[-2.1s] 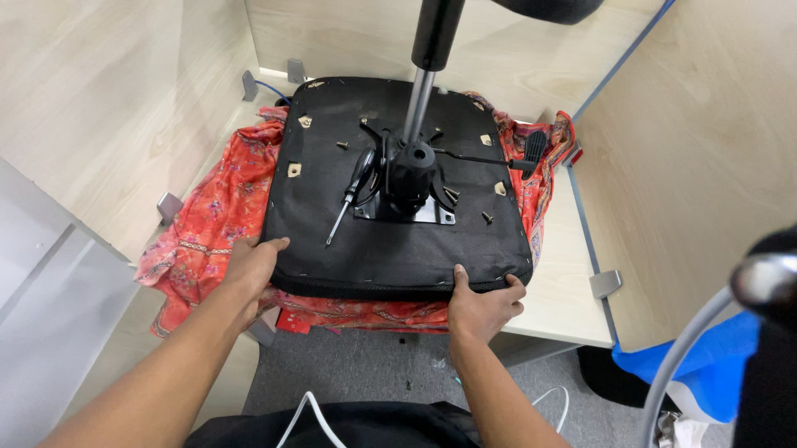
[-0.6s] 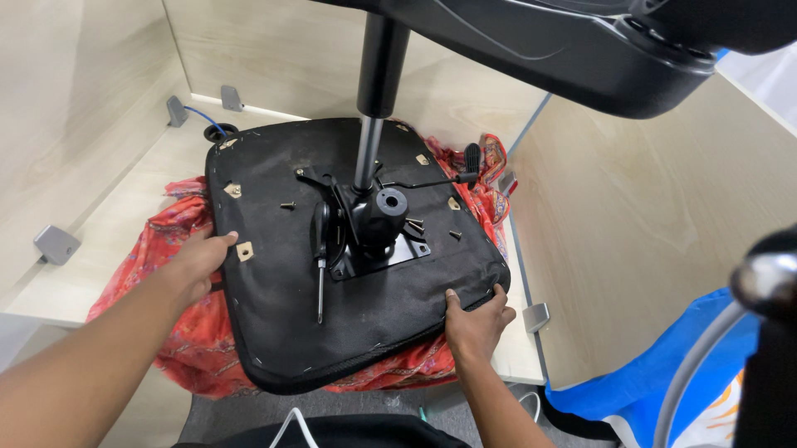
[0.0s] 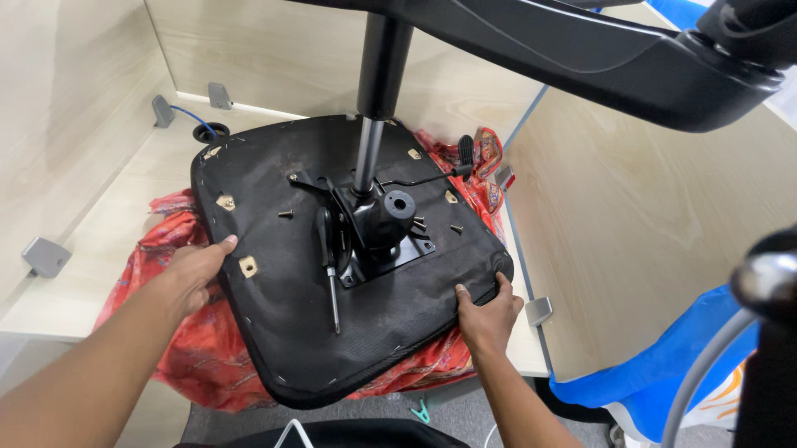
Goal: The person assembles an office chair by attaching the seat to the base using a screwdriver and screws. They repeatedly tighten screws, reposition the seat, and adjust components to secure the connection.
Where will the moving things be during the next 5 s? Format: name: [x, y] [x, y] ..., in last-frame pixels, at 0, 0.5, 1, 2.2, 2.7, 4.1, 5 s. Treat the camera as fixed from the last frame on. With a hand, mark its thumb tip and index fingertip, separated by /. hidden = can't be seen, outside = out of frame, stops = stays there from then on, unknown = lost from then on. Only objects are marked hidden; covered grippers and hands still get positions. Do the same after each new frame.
black office chair: [354, 243] [333, 242] [315, 248] [308, 238] [325, 233] [336, 235] [329, 243]
left hand: [234, 239]/[235, 252] [245, 298]/[246, 310] [200, 288]/[78, 329] [136, 273]/[121, 280] [183, 303]/[180, 316] [198, 215]/[164, 203] [214, 176]/[209, 165]
right hand: [460, 288]/[503, 277] [453, 247]/[486, 219] [429, 270]/[458, 264] [436, 269]/[465, 257] [463, 236]/[475, 228] [425, 274]/[451, 274] [410, 302]/[465, 321]

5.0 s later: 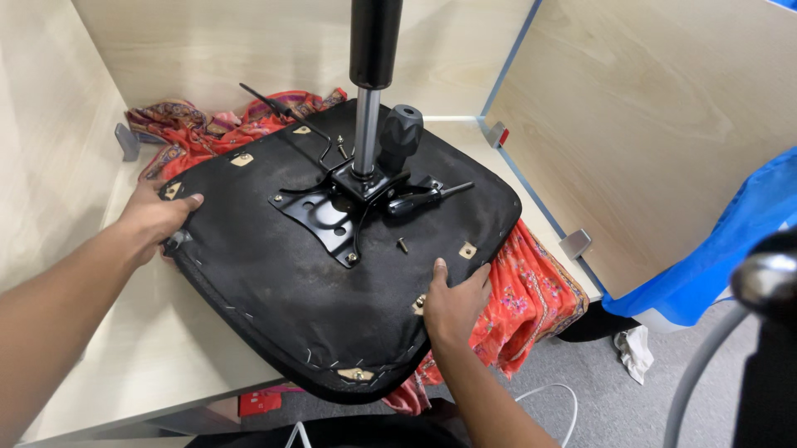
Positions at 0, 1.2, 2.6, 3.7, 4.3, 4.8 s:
black office chair: [342, 230] [347, 221] [330, 218] [424, 168] [314, 169] [279, 172]
black-handled screwdriver: [423, 199] [423, 199] [398, 167] [404, 104] [187, 132] [143, 139]
left hand: [203, 196]/[191, 186] [215, 307]/[145, 327] [221, 228]/[174, 215] outside outside outside
right hand: [439, 261]/[492, 265] [448, 198]/[454, 182] [387, 177]/[367, 163] [319, 163]/[322, 122] [198, 187]/[208, 148] [185, 191]/[197, 159]

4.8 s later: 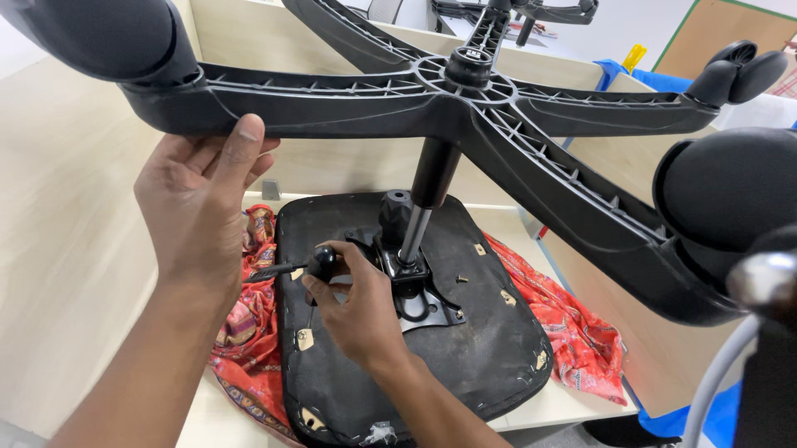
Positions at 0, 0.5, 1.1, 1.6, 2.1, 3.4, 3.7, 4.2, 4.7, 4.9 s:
black-handled screwdriver: [321, 271] [323, 285] [312, 277] [297, 288] [299, 288] [298, 318] [298, 316] [294, 327] [299, 311] [302, 303]
left hand: [254, 125]/[244, 115] [259, 269]/[278, 253] [278, 306]/[301, 275] [288, 299]/[297, 254] [290, 297]/[301, 263] [297, 336]/[286, 282] [296, 338]/[297, 294] [294, 350]/[297, 290] [299, 333]/[289, 292] [283, 321]/[295, 280]
right hand: [307, 281]/[316, 257] [316, 280]/[322, 243] [299, 281]/[297, 245] [276, 271]/[290, 253] [278, 274]/[291, 262] [291, 337]/[307, 293] [295, 337]/[299, 297] [282, 338]/[296, 306] [288, 324]/[298, 294] [296, 317]/[302, 282]

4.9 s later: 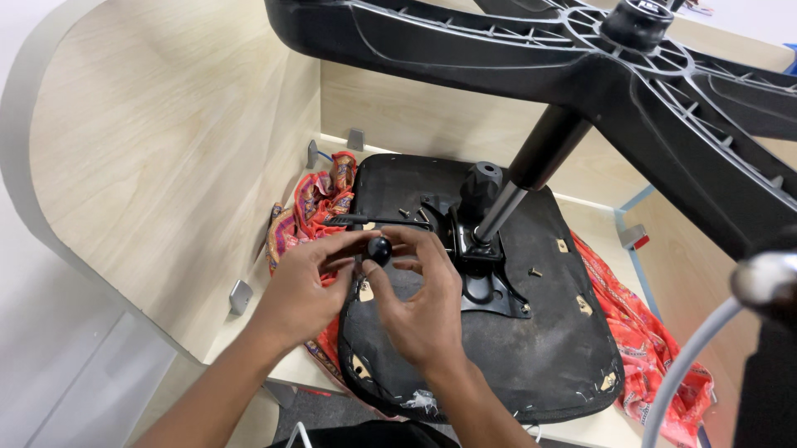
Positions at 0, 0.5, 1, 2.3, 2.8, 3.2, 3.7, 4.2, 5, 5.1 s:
black-handled screwdriver: [377, 254] [390, 245] [393, 246] [392, 256] [391, 254] [395, 248] [384, 253] [384, 254] [388, 257] [390, 259]
left hand: [355, 265]/[375, 229] [367, 255]/[385, 224] [362, 249]/[388, 226] [356, 254]/[386, 232] [357, 260]/[387, 233] [381, 266]/[392, 226] [376, 272]/[380, 224] [377, 275]/[386, 230] [379, 278]/[393, 232] [377, 281]/[391, 235]
right hand: [370, 265]/[385, 232] [383, 252]/[391, 216] [386, 255]/[392, 221] [388, 267]/[390, 234] [387, 266]/[388, 230] [382, 255]/[407, 223] [368, 264]/[391, 234] [372, 261]/[389, 229] [373, 265]/[392, 233] [370, 270]/[395, 236]

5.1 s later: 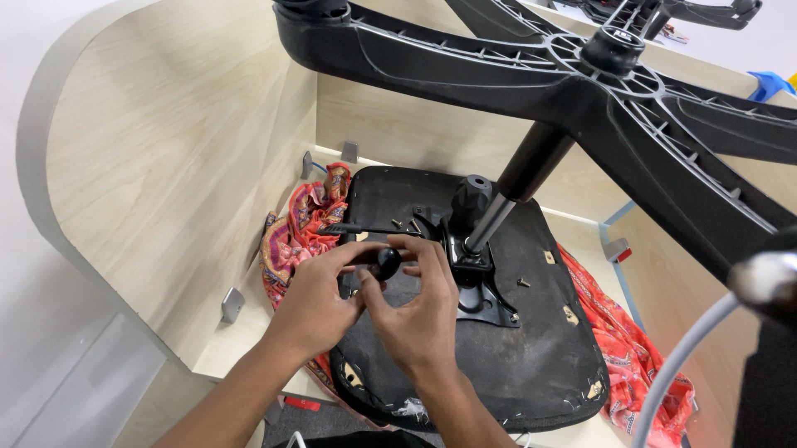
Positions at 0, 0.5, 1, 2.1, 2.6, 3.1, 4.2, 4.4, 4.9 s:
black-handled screwdriver: [385, 265] [381, 266] [383, 263] [384, 266] [394, 257] [396, 257] [386, 248] stops
left hand: [373, 287]/[385, 242] [373, 292]/[381, 248] [375, 284]/[385, 241] [378, 287]/[388, 243] [364, 298]/[385, 243] [370, 294]/[388, 240] [381, 269]/[384, 230] [379, 272]/[380, 233] [385, 269]/[385, 235]
right hand: [366, 276]/[390, 242] [366, 275]/[393, 247] [370, 275]/[390, 237] [370, 273]/[396, 235] [382, 260]/[397, 230] [381, 260]/[396, 231] [372, 256]/[393, 231] [371, 255]/[396, 231] [371, 257]/[400, 227]

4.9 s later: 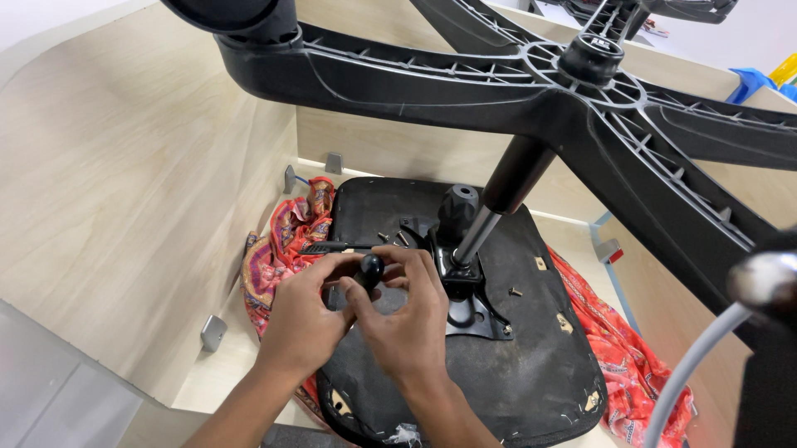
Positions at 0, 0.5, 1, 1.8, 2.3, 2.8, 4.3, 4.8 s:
right hand: [348, 284]/[377, 251] [346, 277]/[372, 249] [346, 276]/[361, 247] [338, 282]/[369, 250] [343, 278]/[367, 250] [344, 283]/[363, 251] [349, 285]/[366, 245] [352, 277]/[376, 247]

